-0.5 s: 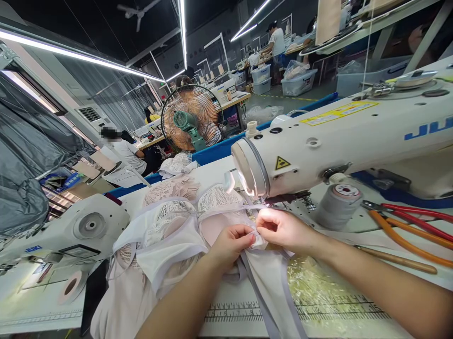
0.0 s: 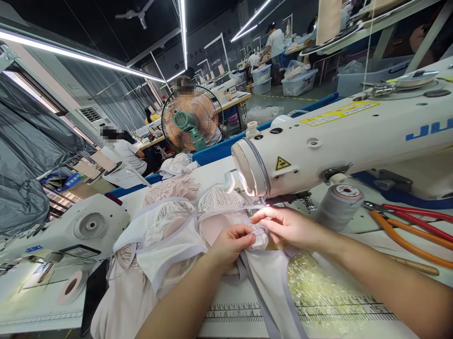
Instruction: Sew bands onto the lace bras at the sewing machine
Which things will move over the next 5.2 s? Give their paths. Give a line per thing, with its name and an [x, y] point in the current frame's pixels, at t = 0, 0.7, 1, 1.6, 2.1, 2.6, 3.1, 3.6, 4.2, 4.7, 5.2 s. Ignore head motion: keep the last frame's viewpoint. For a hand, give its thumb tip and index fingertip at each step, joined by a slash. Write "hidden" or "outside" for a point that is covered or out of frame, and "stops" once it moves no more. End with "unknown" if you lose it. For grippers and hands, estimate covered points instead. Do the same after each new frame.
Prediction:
right hand: [260, 223]/[253, 224] [261, 236]/[259, 236] [259, 233]/[255, 229] [271, 235]/[275, 237] [259, 234]/[267, 236] [257, 228]/[273, 230] [261, 236]/[268, 235] [262, 239]/[269, 235] [261, 235]/[260, 234] [261, 232]/[268, 239] [262, 228]/[269, 233]

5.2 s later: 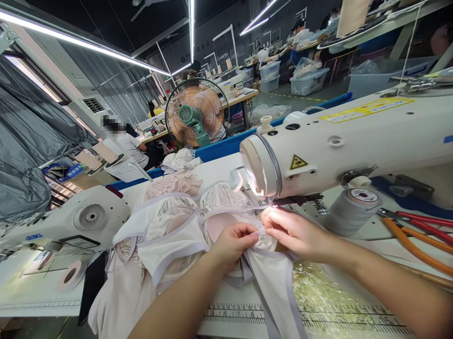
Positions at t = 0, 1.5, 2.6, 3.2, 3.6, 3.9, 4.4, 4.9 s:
right hand: [267, 229]/[275, 234] [268, 236]/[276, 238] [270, 234]/[277, 236] [267, 233]/[265, 235] [268, 232]/[270, 241] [269, 229]/[273, 237] [265, 231]/[260, 229] [267, 231]/[268, 236]

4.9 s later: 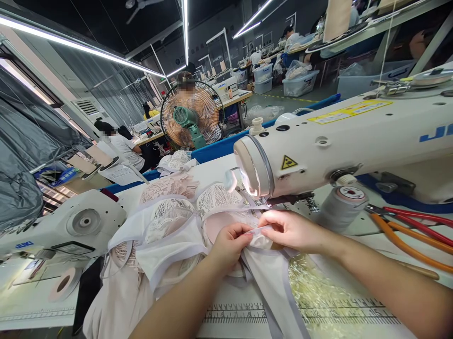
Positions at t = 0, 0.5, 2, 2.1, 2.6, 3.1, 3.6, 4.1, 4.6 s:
pale lilac lace bra: [253, 251] [251, 231] [256, 256] [255, 254] [256, 250] [254, 247] stops
left hand: [257, 235]/[257, 236] [267, 255]/[273, 246] [263, 238]/[257, 226] [261, 236]/[256, 227] [256, 236]/[248, 236] [252, 232]/[244, 237] [242, 225]/[234, 229] [250, 230]/[243, 234] [254, 232]/[253, 235]
right hand: [262, 231]/[263, 235] [264, 221]/[259, 225] [260, 234]/[258, 239] [260, 233]/[255, 239] [262, 236]/[264, 241] [266, 231]/[277, 238] [269, 226]/[282, 232] [267, 227]/[278, 233] [266, 228]/[275, 234]

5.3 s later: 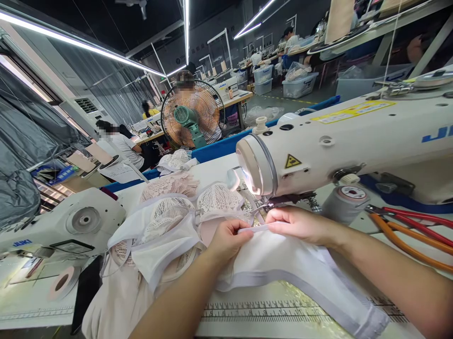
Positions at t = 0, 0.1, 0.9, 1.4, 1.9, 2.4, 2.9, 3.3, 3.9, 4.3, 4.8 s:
pale lilac lace bra: [255, 246] [255, 246] [254, 245] [247, 245] [245, 244] [248, 245] [252, 254] [252, 257] [251, 249] stops
left hand: [256, 233]/[251, 234] [255, 233]/[251, 235] [255, 233]/[252, 234] [248, 227]/[244, 225] [253, 226]/[245, 226] [245, 231]/[243, 236] [259, 242]/[263, 246] [256, 255]/[267, 249] [252, 240]/[253, 238] [254, 236]/[254, 238] [255, 238]/[255, 240]
right hand: [267, 227]/[273, 233] [267, 227]/[273, 233] [269, 228]/[268, 233] [269, 261]/[261, 261] [264, 271]/[258, 270] [260, 247]/[268, 260] [263, 227]/[253, 225] [256, 231]/[259, 238] [260, 230]/[269, 234] [262, 229]/[257, 227] [258, 231]/[253, 237]

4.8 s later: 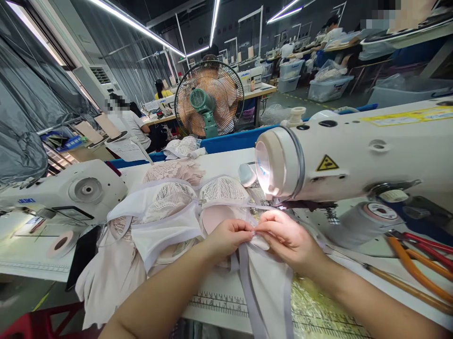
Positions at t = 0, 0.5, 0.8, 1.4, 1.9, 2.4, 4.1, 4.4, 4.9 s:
pale lilac lace bra: [251, 248] [251, 248] [252, 249] [249, 248] [253, 250] [253, 249] [254, 265] stops
scissors with red and orange handles: [415, 250] [415, 250] [415, 250] [415, 250] [415, 250] [415, 250] hidden [336, 276] [335, 276]
left hand: [257, 237]/[257, 239] [259, 238]/[258, 239] [261, 238]/[260, 241] [257, 238]/[257, 239] [259, 238]/[256, 240] [262, 238]/[262, 236] [266, 249]/[261, 251] [269, 255]/[265, 254] [268, 255]/[265, 255]
right hand: [262, 231]/[255, 235] [264, 234]/[259, 235] [266, 231]/[268, 239] [308, 253]/[318, 266] [270, 234]/[269, 234] [262, 230]/[265, 230] unknown

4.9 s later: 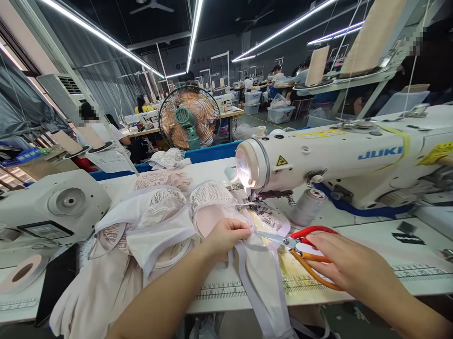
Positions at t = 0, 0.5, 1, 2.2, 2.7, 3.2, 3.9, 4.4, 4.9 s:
scissors with red and orange handles: [301, 247] [301, 247] [299, 246] [299, 248] [298, 247] [404, 245] [353, 237] [353, 237] hidden
left hand: [255, 234]/[252, 236] [256, 235]/[253, 237] [255, 236]/[252, 238] [256, 236]/[256, 237] [257, 235]/[256, 238] [254, 231]/[252, 237] [253, 244]/[264, 241] stops
right hand: [309, 254]/[306, 247] [308, 254]/[305, 247] [309, 253]/[305, 245] [302, 257]/[298, 247] [301, 254]/[302, 251] [408, 245]/[429, 266] unknown

